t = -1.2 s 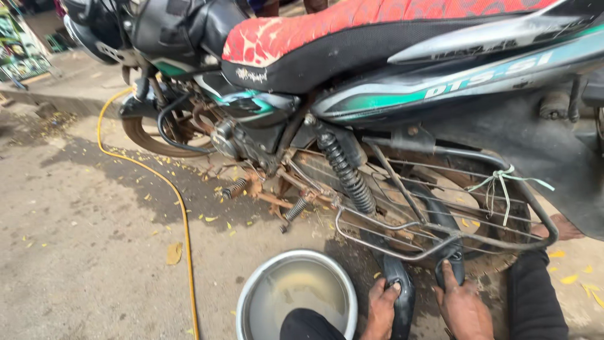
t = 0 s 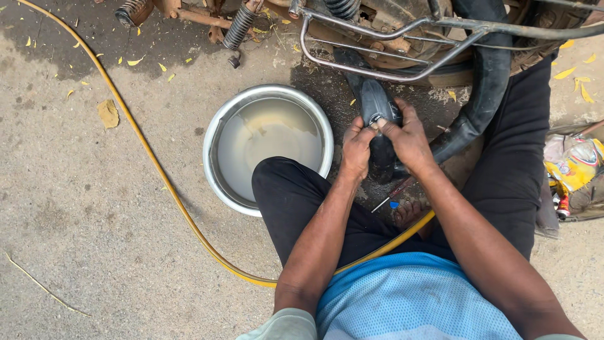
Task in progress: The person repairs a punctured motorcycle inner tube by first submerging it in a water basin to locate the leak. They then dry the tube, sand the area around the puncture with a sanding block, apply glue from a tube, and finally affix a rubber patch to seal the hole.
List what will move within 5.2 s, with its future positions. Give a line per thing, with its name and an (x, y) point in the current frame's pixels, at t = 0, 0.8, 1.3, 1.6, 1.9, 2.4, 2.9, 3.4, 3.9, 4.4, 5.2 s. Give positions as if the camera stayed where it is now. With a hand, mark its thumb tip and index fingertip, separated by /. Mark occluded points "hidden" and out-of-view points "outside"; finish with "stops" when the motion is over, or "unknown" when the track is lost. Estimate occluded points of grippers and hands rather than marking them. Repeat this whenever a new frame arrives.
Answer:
black rubber inner tube: (377, 111) (379, 111) (365, 112) (360, 131) (361, 134) (349, 128) (345, 127) (367, 126) (360, 125) (372, 128) (371, 128)
small green-handled valve tool: hidden (557, 307) (557, 307) (557, 307) (557, 307) (557, 307) (557, 307) (544, 244) (527, 164) hidden hidden
left hand: (378, 125)/(380, 118) (376, 131)/(380, 122) (359, 141)/(365, 124) (353, 125)/(351, 116) (350, 124)/(350, 117) (341, 126)/(334, 122) (344, 120)/(335, 110) (354, 125)/(357, 119) (354, 133)/(357, 116) (364, 124)/(365, 120) (364, 121)/(365, 118)
right hand: (377, 119)/(396, 95) (381, 117)/(382, 108) (362, 137)/(383, 118) (410, 167)/(420, 153) (512, 173)/(532, 162) (495, 222)/(500, 214) (531, 277)/(543, 271) (545, 306)/(549, 307) (530, 145)/(529, 138) (497, 69)/(497, 78) (448, 103)/(469, 93)

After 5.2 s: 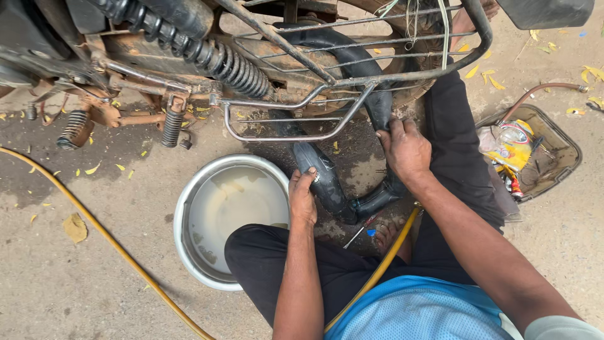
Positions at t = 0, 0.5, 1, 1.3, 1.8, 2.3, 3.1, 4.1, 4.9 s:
black rubber inner tube: (321, 174) (322, 176) (325, 168) (327, 165) (328, 165) (327, 165) (324, 178) (321, 180) (308, 189)
small green-handled valve tool: hidden hidden (360, 163) (340, 160) (344, 158) hidden hidden hidden hidden
left hand: (312, 170)/(313, 166) (314, 171)/(315, 169) (322, 166)/(324, 165) (324, 164)/(326, 163) (324, 164)/(327, 163) (320, 163)/(326, 162) (309, 167)/(314, 166) (306, 168)/(311, 168) (294, 173)/(276, 172)
right hand: (378, 133)/(392, 119) (439, 128)/(444, 122) (368, 158)/(361, 148) (343, 150)/(335, 145) (348, 147)/(337, 143) (353, 161)/(359, 156) (356, 165)/(355, 164) (351, 167)/(353, 168) (361, 165)/(355, 160)

